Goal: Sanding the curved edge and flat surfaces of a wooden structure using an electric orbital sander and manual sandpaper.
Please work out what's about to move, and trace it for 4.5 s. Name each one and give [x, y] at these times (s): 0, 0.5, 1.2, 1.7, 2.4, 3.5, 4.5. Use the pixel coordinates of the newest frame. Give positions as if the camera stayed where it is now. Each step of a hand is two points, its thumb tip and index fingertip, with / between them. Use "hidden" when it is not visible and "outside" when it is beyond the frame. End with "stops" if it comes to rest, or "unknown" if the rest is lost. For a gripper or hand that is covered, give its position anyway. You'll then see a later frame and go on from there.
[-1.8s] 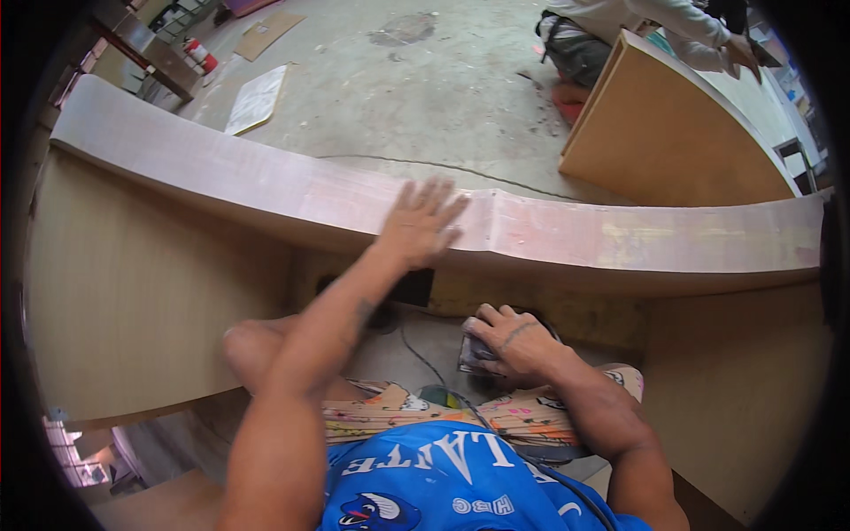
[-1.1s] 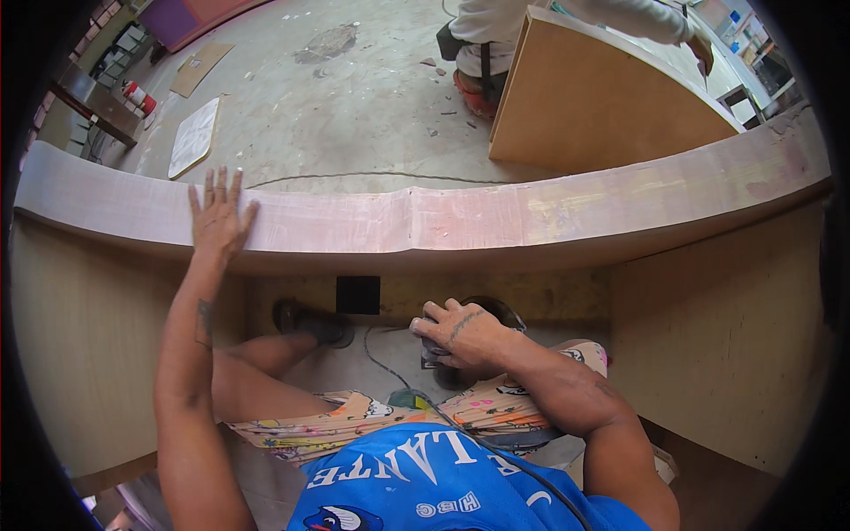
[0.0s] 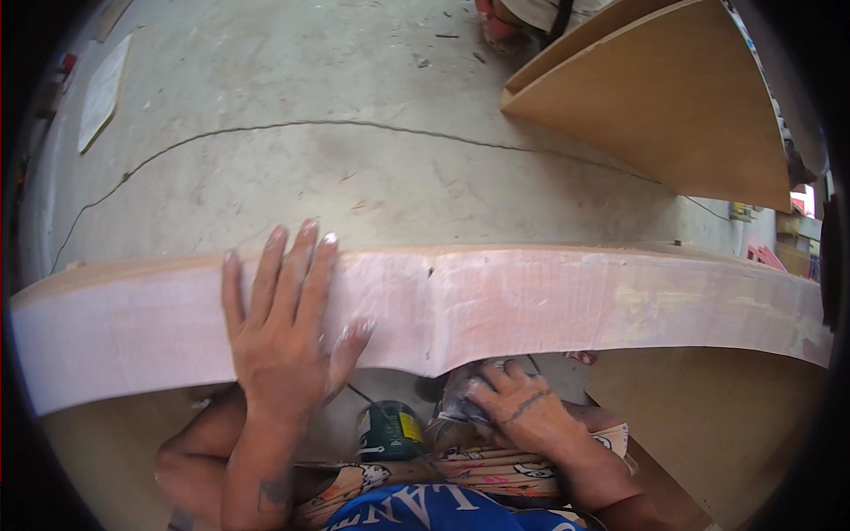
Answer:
electric orbital sander: [469, 397] [451, 394] [492, 351] [540, 343] [585, 323] hidden hidden
left hand: [362, 318]/[321, 245] [550, 303]/[542, 221] [371, 297]/[345, 208] [323, 280]/[284, 220] [330, 297]/[285, 239] [345, 273]/[305, 202] [206, 436]/[174, 382]
right hand: [487, 425]/[467, 389] [476, 422]/[455, 395] [510, 394]/[515, 359] [550, 360]/[575, 329] [586, 345]/[605, 306] [569, 317]/[591, 296] [573, 375]/[598, 359]

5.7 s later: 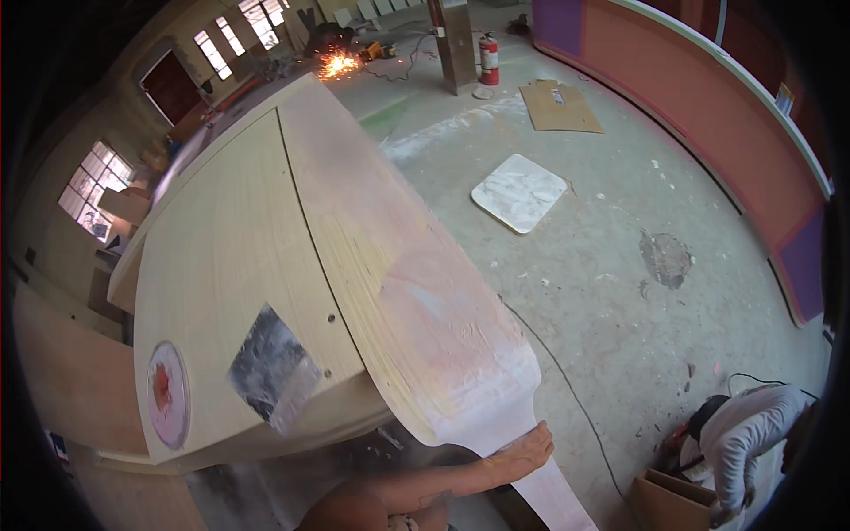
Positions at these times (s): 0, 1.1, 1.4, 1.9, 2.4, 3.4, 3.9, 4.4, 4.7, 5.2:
left hand: [538, 451]/[538, 443] outside outside outside outside outside outside outside stops
right hand: outside/[562, 530] outside outside outside outside outside unknown

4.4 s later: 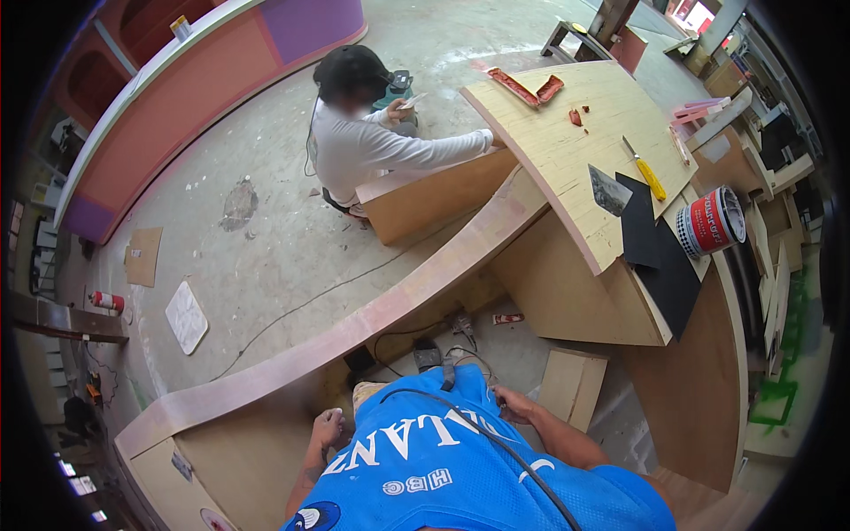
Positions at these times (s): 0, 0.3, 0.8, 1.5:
black smartphone: [515, 400] [519, 404] [526, 410] [546, 335]
left hand: [339, 410]/[343, 414] [339, 408]/[343, 412] [335, 412]/[338, 415] [318, 400]/[319, 403]
right hand: [485, 396]/[481, 391] [485, 389]/[480, 398] [520, 412]/[525, 418] [530, 352]/[568, 331]

